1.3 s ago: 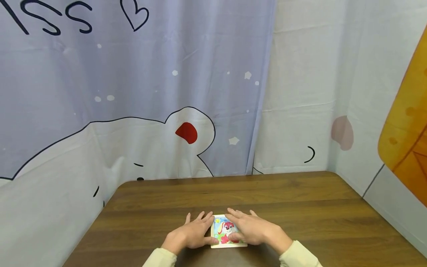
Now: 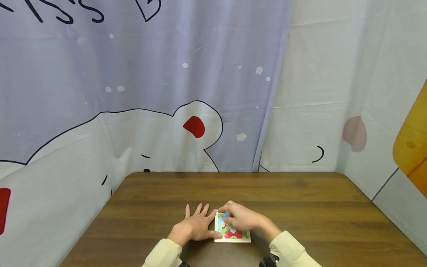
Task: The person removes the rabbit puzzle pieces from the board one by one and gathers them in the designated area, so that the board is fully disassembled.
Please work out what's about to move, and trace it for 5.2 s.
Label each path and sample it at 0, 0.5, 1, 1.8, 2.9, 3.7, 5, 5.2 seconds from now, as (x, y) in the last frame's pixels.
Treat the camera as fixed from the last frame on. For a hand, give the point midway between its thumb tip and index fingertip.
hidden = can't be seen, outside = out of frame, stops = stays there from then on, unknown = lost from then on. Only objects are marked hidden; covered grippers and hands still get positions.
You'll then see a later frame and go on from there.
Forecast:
blue puzzle piece with yellow sun: (222, 216) (222, 216) (222, 216) (221, 216) (222, 212) (261, 210) (264, 213) (264, 215)
right hand: (218, 215) (219, 216) (220, 217) (216, 216) (219, 212) (256, 207) (261, 209) (260, 204)

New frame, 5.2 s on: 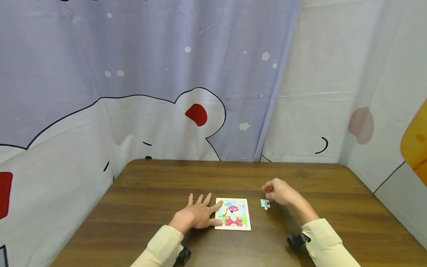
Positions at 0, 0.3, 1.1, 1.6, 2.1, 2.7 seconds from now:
right hand: (261, 194) (244, 201) (225, 205) (225, 205) (226, 202) (230, 199)

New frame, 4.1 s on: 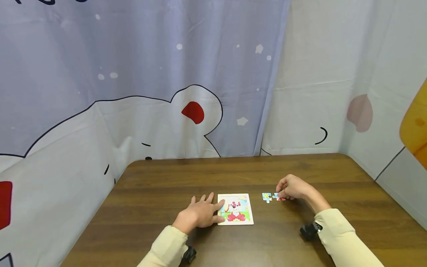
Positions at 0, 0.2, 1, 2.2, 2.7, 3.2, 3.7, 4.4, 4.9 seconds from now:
blue and pale yellow corner puzzle piece: (244, 200) (244, 200) (244, 200) (244, 200) (244, 200) (242, 200) (242, 198) (243, 194) (281, 186)
right hand: (274, 194) (274, 194) (259, 190) (238, 203) (238, 202) (239, 200) (239, 196) (241, 188) (276, 182)

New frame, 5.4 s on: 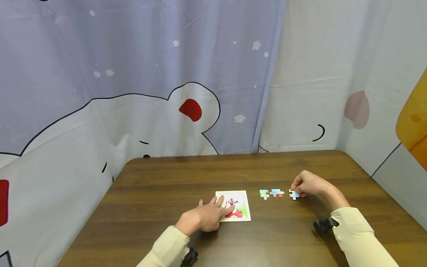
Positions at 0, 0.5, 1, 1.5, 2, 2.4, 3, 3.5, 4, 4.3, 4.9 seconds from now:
right hand: (291, 192) (286, 193) (283, 193) (283, 191) (250, 192) (227, 208) (222, 209) (220, 206) stops

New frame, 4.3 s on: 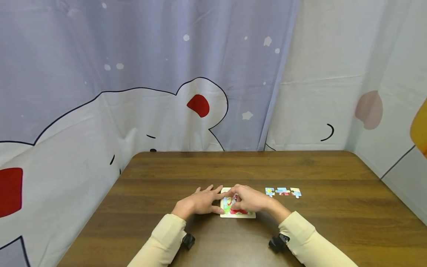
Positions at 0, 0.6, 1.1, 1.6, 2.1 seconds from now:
edge puzzle piece with rabbit ear: (228, 201) (227, 200) (228, 200) (229, 202) (240, 183)
right hand: (226, 201) (226, 200) (226, 200) (229, 200) (240, 183)

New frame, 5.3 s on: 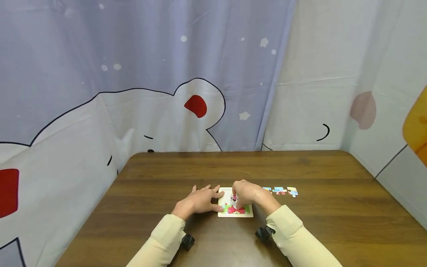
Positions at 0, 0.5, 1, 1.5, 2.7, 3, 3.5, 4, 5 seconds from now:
puzzle piece with rabbit face: (234, 200) (234, 199) (234, 199) (236, 196) (238, 189) (257, 190) (286, 202) stops
right hand: (233, 200) (234, 201) (233, 200) (234, 200) (235, 192) (256, 192) (282, 198) (281, 199) (266, 193)

